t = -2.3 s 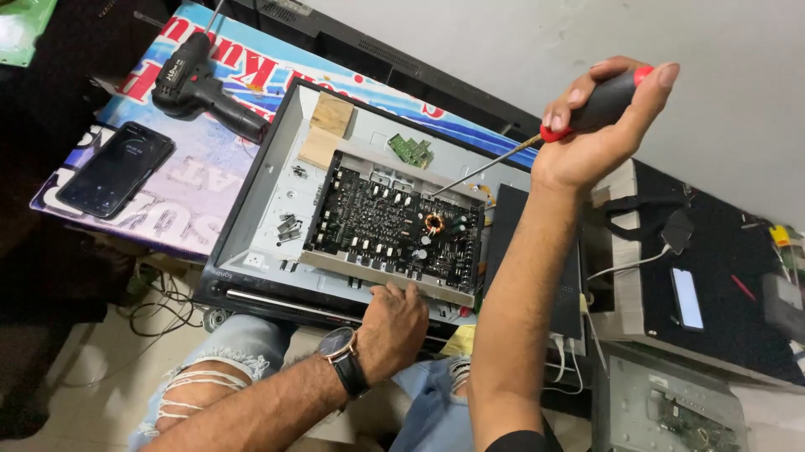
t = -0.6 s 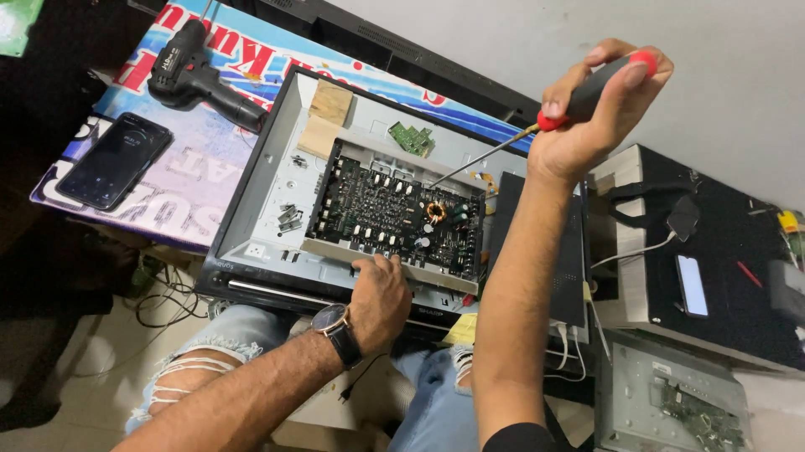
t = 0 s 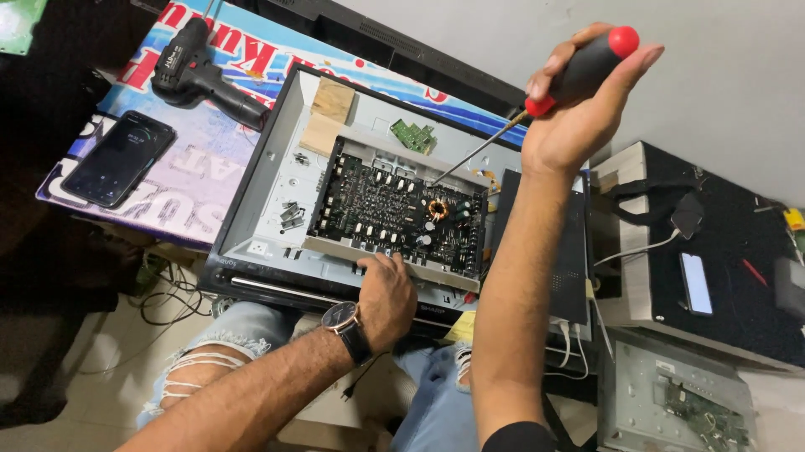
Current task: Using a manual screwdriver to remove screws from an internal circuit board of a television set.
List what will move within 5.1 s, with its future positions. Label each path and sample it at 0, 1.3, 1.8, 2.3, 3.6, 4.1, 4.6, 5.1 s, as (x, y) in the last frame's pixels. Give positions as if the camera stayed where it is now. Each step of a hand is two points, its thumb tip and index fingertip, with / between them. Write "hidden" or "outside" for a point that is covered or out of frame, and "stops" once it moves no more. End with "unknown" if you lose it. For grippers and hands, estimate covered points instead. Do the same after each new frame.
red and black screwdriver: (545, 103) (548, 104) (545, 100) (553, 105) (556, 116) stops
right hand: (658, 63)/(578, 45) (651, 84)/(591, 41) (645, 64)/(575, 42) (660, 84)/(578, 57) (649, 89)/(581, 78) (683, 110)/(596, 62) (666, 85)/(605, 67) (668, 96)/(629, 58)

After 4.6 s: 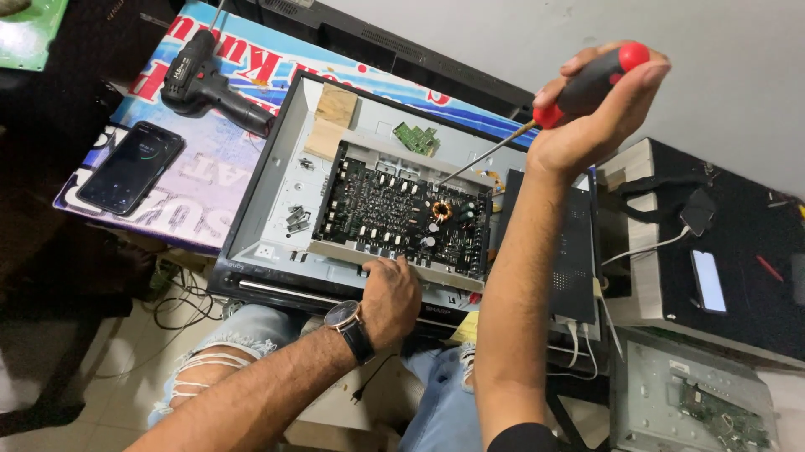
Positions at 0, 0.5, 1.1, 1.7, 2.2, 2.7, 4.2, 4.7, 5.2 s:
red and black screwdriver: (553, 113) (554, 115) (556, 113) (553, 114) (556, 112) (556, 109) (564, 118) (566, 120) (579, 125)
left hand: (418, 303)/(411, 264) (417, 303)/(406, 265) (414, 298)/(401, 273) (412, 297)/(400, 274) (412, 298)/(407, 266) (413, 299)/(401, 276) (412, 298)/(406, 266) (411, 299)/(400, 274) (410, 290)/(396, 297)
right hand: (657, 81)/(598, 64) (660, 91)/(621, 55) (638, 74)/(614, 52) (665, 82)/(611, 44) (678, 73)/(599, 54) (681, 69)/(601, 44) (678, 68)/(636, 62) (679, 71)/(640, 59) (695, 80)/(653, 62)

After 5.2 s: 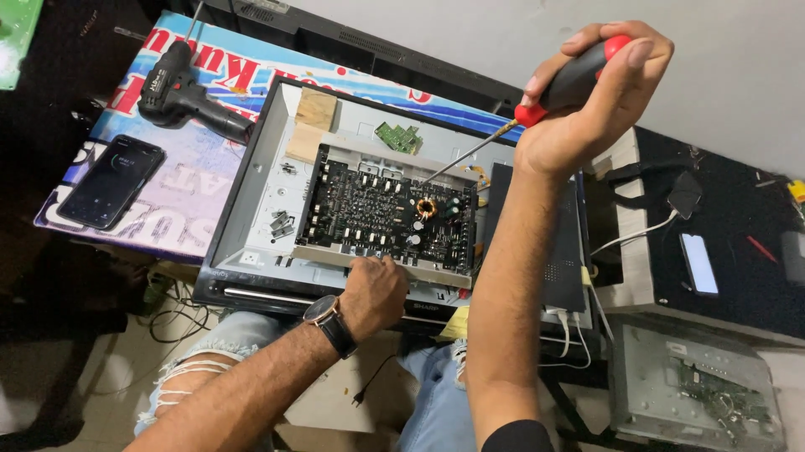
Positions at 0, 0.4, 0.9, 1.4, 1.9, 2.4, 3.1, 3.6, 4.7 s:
red and black screwdriver: (535, 112) (542, 113) (569, 117) (603, 142) (732, 201) outside (479, 222) (468, 220) (458, 219)
small metal clip with screw: (419, 176) (419, 176) (419, 176) (419, 176) hidden hidden (431, 223) (430, 223) (402, 212)
left hand: (398, 288)/(383, 296) (400, 286)/(386, 295) (393, 222)/(381, 194) (400, 202)/(404, 207) (413, 197)/(403, 193) (417, 177)/(413, 177) (424, 228)/(433, 222) (423, 228)/(430, 226) (384, 214)/(400, 203)
right hand: (638, 59)/(601, 44) (654, 54)/(610, 46) (733, 68)/(667, 36) outside/(744, 52) outside outside (445, 220)/(463, 246) (436, 225)/(439, 228) (430, 233)/(430, 229)

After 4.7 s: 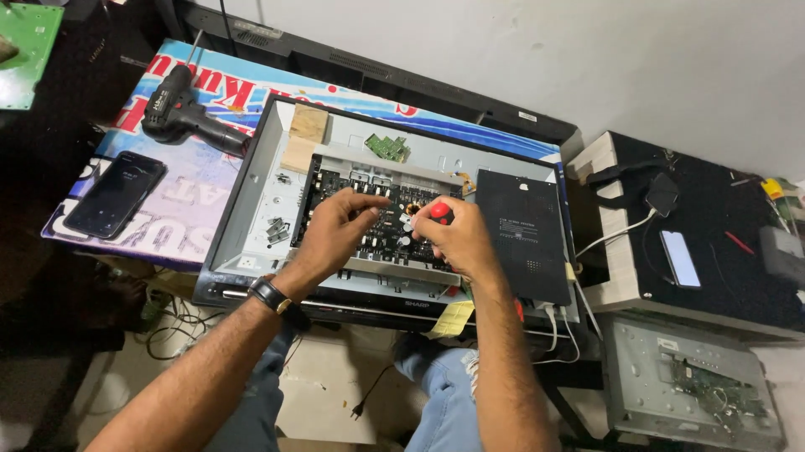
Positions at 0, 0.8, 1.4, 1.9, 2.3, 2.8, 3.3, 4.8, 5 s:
red and black screwdriver: (439, 212) (432, 214) (430, 214) (429, 214) (429, 216) (429, 216) (440, 215) (369, 395) (382, 304)
small metal clip with screw: (387, 208) (397, 218) (398, 219) (398, 219) (398, 220) (388, 214) (281, 180) stops
left hand: (371, 211)/(385, 201) (381, 214)/(389, 211) (394, 220)/(393, 215) (393, 219)/(391, 212) (396, 223)/(392, 216) (385, 214)/(384, 208) (279, 188)/(284, 181) (488, 342)/(501, 293) (439, 247)/(440, 248)
right hand: (413, 226)/(413, 223) (408, 227)/(411, 225) (403, 225)/(404, 221) (401, 225)/(403, 221) (403, 225)/(402, 221) (400, 224)/(404, 222) (413, 221)/(416, 222) (301, 411)/(308, 381) (351, 303)/(354, 261)

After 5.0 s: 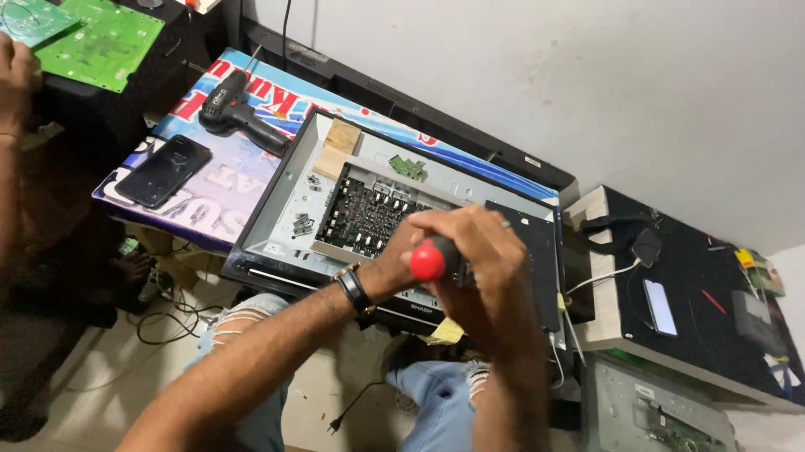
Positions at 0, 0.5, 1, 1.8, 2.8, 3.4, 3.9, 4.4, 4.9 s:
red and black screwdriver: (435, 260) (644, 212) (642, 281) (632, 280) (637, 280) (623, 190) (534, 112) (504, 116) (489, 115)
left hand: (462, 244)/(463, 246) (295, 179)/(302, 172) (306, 183)/(310, 166) (313, 193)/(317, 188) (307, 177)/(304, 185) (405, 256)/(394, 245) (386, 289)/(396, 255) (389, 315)/(394, 266) (387, 309)/(395, 265)
right hand: (413, 255)/(417, 226) (689, 177)/(676, 194) (717, 275)/(653, 294) (713, 275)/(671, 257) (684, 252)/(660, 271) (688, 136)/(684, 118) (585, 68)/(576, 67) (567, 76)/(533, 79) (545, 75)/(516, 78)

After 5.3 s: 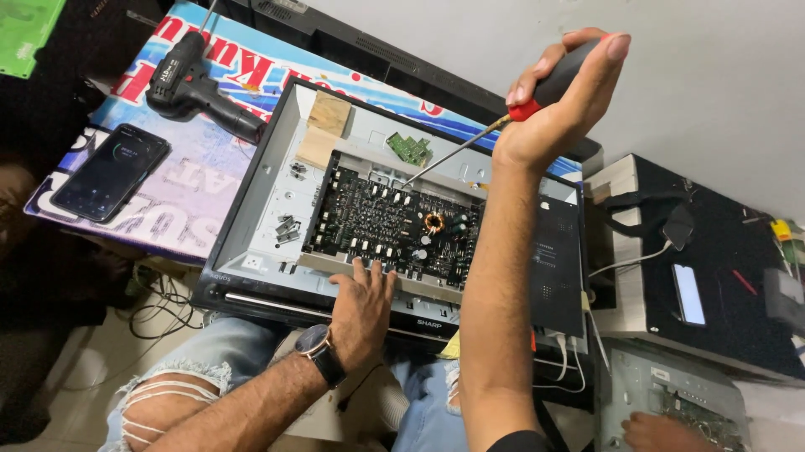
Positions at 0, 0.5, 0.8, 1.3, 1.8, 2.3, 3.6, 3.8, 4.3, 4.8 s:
red and black screwdriver: (521, 110) (503, 99) (502, 103) (499, 102) (489, 109) (501, 108) stops
right hand: (623, 51)/(565, 49) (583, 40)/(546, 45) (595, 56)/(534, 39) (599, 56)/(521, 50) (589, 63)/(499, 68) (588, 68)/(519, 71) (589, 76)/(522, 73) (617, 95)/(540, 51) (613, 76)/(521, 62) (600, 73)/(535, 64)

